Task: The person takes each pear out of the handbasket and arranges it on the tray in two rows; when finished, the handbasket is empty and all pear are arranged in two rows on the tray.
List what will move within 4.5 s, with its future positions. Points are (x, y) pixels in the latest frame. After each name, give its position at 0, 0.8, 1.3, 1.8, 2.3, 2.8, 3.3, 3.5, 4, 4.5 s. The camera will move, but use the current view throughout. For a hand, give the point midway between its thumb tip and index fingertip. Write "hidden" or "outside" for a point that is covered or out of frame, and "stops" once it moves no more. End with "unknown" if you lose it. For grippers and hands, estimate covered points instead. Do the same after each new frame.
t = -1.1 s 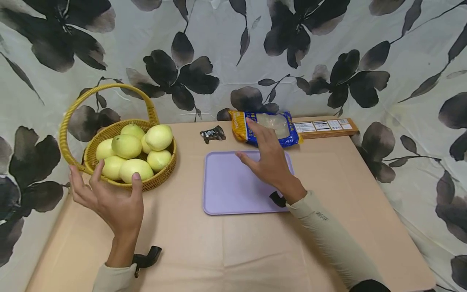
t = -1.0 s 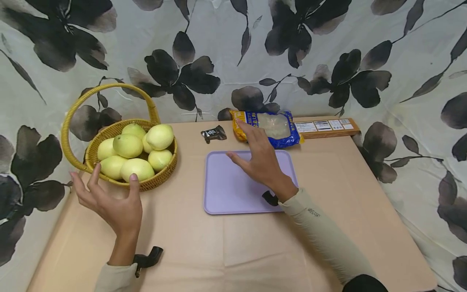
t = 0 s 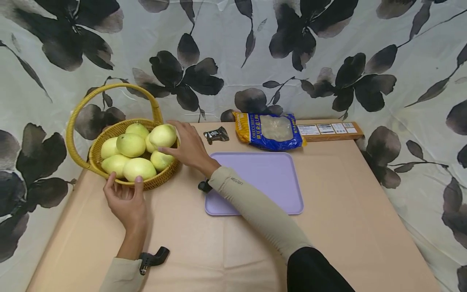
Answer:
pale green pear: (163, 136) (178, 137) (212, 154) (216, 159) stops
pale green pear: (139, 170) (139, 170) (139, 170) (139, 170) (139, 170) (139, 170) (137, 170) (137, 169) (152, 159) (200, 145)
right hand: (160, 134) (171, 136) (206, 155) (212, 159) (195, 150) (142, 161) (131, 169) (130, 167) (146, 157) (197, 143)

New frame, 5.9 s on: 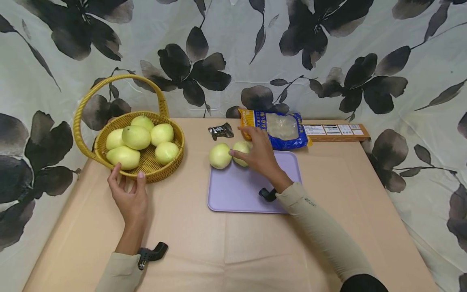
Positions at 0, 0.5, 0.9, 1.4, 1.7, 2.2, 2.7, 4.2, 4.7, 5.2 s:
pale green pear: (166, 152) (166, 152) (163, 153) (160, 154) (156, 154) (164, 143) (218, 138) (266, 155) stops
right hand: (232, 140) (174, 139) (154, 150) (153, 155) (148, 156) (157, 140) (214, 134) (242, 138) (170, 137) (134, 136)

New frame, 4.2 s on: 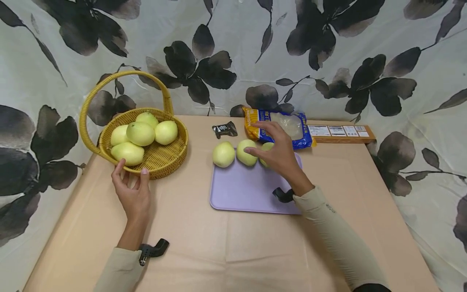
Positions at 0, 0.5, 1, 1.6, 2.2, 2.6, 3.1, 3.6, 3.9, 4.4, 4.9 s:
green speckled pear: (140, 133) (140, 133) (140, 133) (142, 135) (146, 135) (168, 134) (238, 139) (294, 149) (294, 154) stops
right hand: (246, 137) (174, 134) (138, 132) (136, 133) (140, 134) (166, 132) (241, 138) (298, 147) (298, 151) (290, 145) (212, 132)

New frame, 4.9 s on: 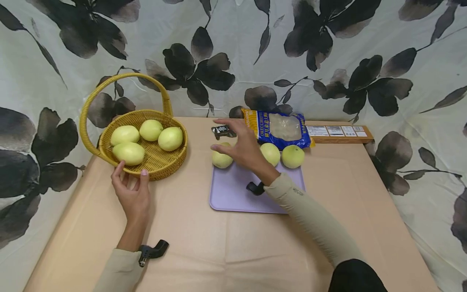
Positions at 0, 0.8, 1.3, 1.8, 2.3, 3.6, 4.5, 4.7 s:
pale green pear: (170, 139) (168, 140) (158, 151) (170, 150) (209, 173) (223, 181) stops
right hand: (211, 133) (159, 139) (153, 152) (167, 150) (207, 174) (173, 155) (128, 147) (125, 148)

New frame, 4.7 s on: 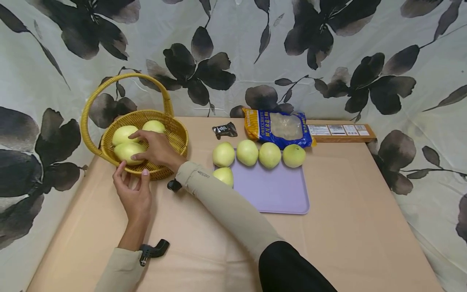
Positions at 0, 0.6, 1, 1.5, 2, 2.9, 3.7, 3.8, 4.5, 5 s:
pale green pear: (130, 152) (127, 152) (133, 157) (139, 153) (154, 149) (208, 153) (247, 171) stops
right hand: (126, 148) (121, 154) (126, 158) (130, 152) (146, 148) (206, 153) (245, 170) (245, 172) (242, 170) (212, 155)

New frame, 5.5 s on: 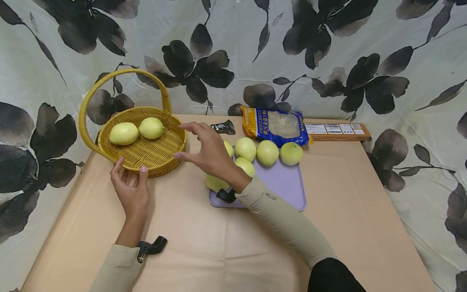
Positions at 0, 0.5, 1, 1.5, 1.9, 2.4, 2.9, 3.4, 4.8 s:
pale green pear: (151, 127) (151, 127) (151, 127) (149, 127) (148, 128) (148, 129) (150, 133) (153, 146) (204, 149)
right hand: (174, 141) (146, 134) (140, 126) (141, 126) (141, 127) (142, 130) (144, 134) (146, 145) (203, 152)

